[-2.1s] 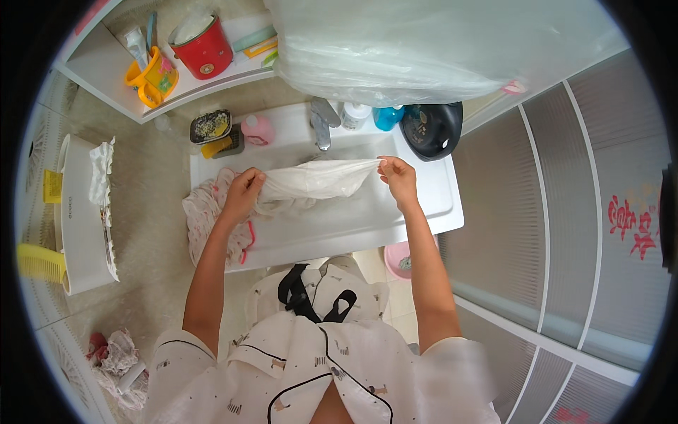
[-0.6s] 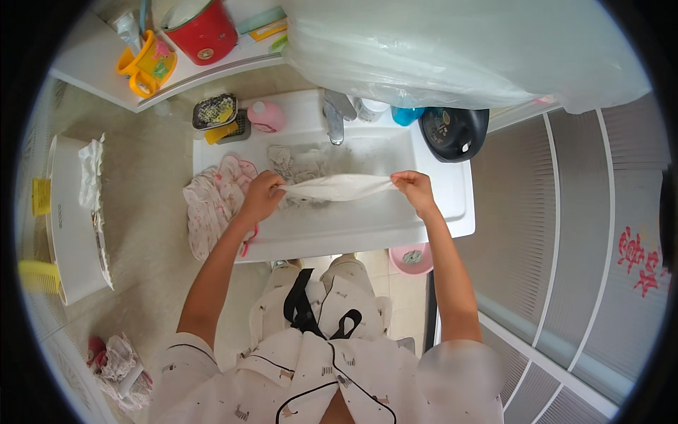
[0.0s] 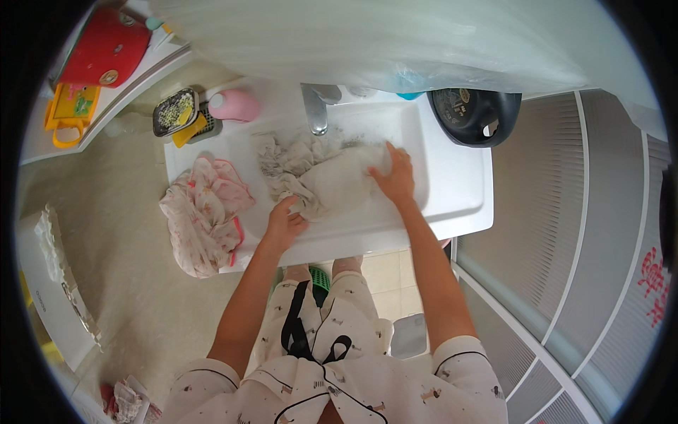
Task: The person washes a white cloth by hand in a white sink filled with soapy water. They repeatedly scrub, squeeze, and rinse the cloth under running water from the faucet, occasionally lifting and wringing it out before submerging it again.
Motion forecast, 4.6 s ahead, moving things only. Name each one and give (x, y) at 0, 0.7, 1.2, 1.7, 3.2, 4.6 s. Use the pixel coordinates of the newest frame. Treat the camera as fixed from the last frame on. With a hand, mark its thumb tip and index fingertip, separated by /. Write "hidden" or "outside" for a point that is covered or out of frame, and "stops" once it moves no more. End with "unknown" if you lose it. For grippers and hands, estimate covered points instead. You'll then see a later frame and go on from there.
white cloth garment: (323, 178) (326, 162) (302, 164) (319, 162) (321, 161) (305, 162)
left hand: (295, 196)/(295, 201) (320, 161)/(329, 160) (303, 155)/(324, 162) (314, 154)/(323, 154) (312, 159)/(329, 172) (296, 162)/(311, 161)
right hand: (373, 169)/(388, 145) (343, 155)/(354, 159) (308, 176)/(318, 166) (345, 158)/(352, 162) (351, 163)/(365, 158) (299, 169)/(310, 173)

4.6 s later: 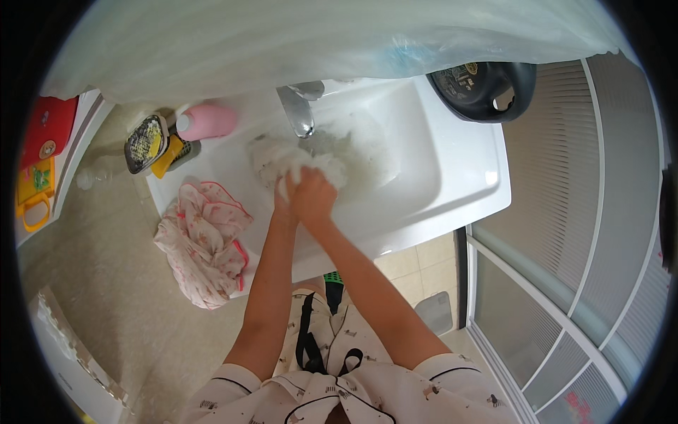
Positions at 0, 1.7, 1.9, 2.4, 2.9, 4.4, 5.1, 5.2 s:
white cloth garment: (295, 166) (287, 181) (295, 186) (306, 198) (319, 199) (319, 208) (339, 212) (328, 210)
left hand: (286, 168)/(301, 162) (257, 151)/(273, 148) (267, 155)/(277, 158) (275, 166)/(293, 166) (281, 214)/(280, 204) (277, 215)/(279, 202) (294, 211)/(278, 208) (275, 211)/(262, 208)
right hand: (289, 176)/(302, 178) (261, 185)/(275, 170) (265, 186)/(278, 189) (307, 169)/(298, 182) (365, 188)/(373, 185) (369, 205)/(358, 197) (419, 206)/(415, 198) (402, 202)/(396, 196)

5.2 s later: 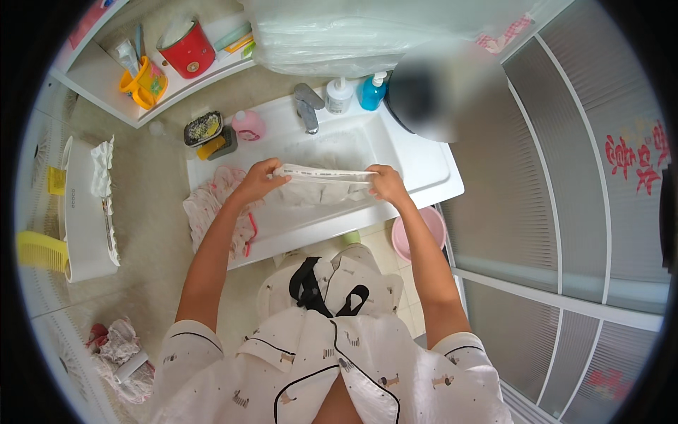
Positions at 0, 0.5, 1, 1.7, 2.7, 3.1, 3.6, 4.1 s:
white cloth garment: (323, 182) (306, 115) (308, 153) (316, 175) (303, 171) (310, 173) (290, 175) (301, 181)
left hand: (288, 177)/(279, 176) (209, 67)/(203, 68) (271, 133)/(265, 127) (297, 202)/(294, 201) (310, 167)/(316, 164) (311, 168)/(320, 171) (289, 170)/(299, 170) (303, 185)/(306, 187)
right hand: (373, 180)/(369, 178) (381, 65)/(389, 78) (340, 128)/(347, 131) (356, 167)/(364, 165) (317, 169)/(325, 183) (330, 170)/(342, 168) (297, 171)/(306, 176) (328, 179)/(335, 172)

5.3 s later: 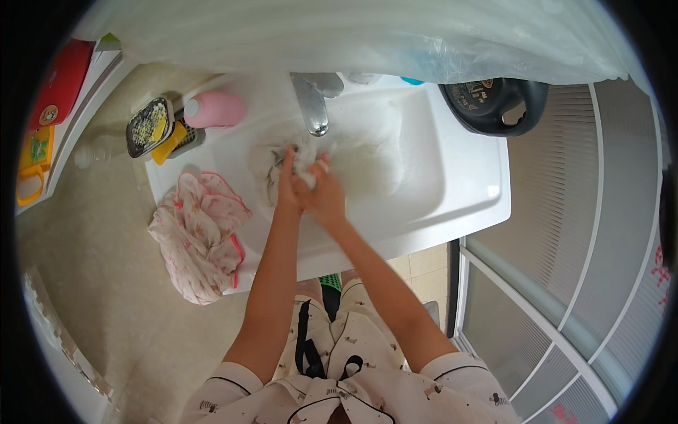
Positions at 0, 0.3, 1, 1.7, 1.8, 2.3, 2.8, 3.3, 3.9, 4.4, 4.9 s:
white cloth garment: (293, 170) (295, 165) (284, 160) (311, 166) (293, 163) (317, 162) (286, 169) (320, 175) (312, 169) (306, 174) (299, 169)
left hand: (294, 150)/(317, 149) (305, 154)/(322, 152) (291, 161)/(310, 160) (302, 172)/(319, 170) (286, 161)/(306, 160) (313, 159)/(321, 157) (263, 149)/(287, 143) (289, 158)/(307, 160) (281, 149)/(294, 148) (282, 149)/(301, 153) (283, 163)/(293, 158)
right hand: (297, 179)/(308, 175) (315, 158)/(324, 158) (304, 166)/(310, 177) (334, 157)/(349, 154) (304, 177)/(313, 173) (349, 149)/(356, 155) (267, 192)/(283, 171) (327, 141)/(350, 131) (280, 158)/(292, 153) (284, 172)/(297, 158) (293, 170)/(302, 172)

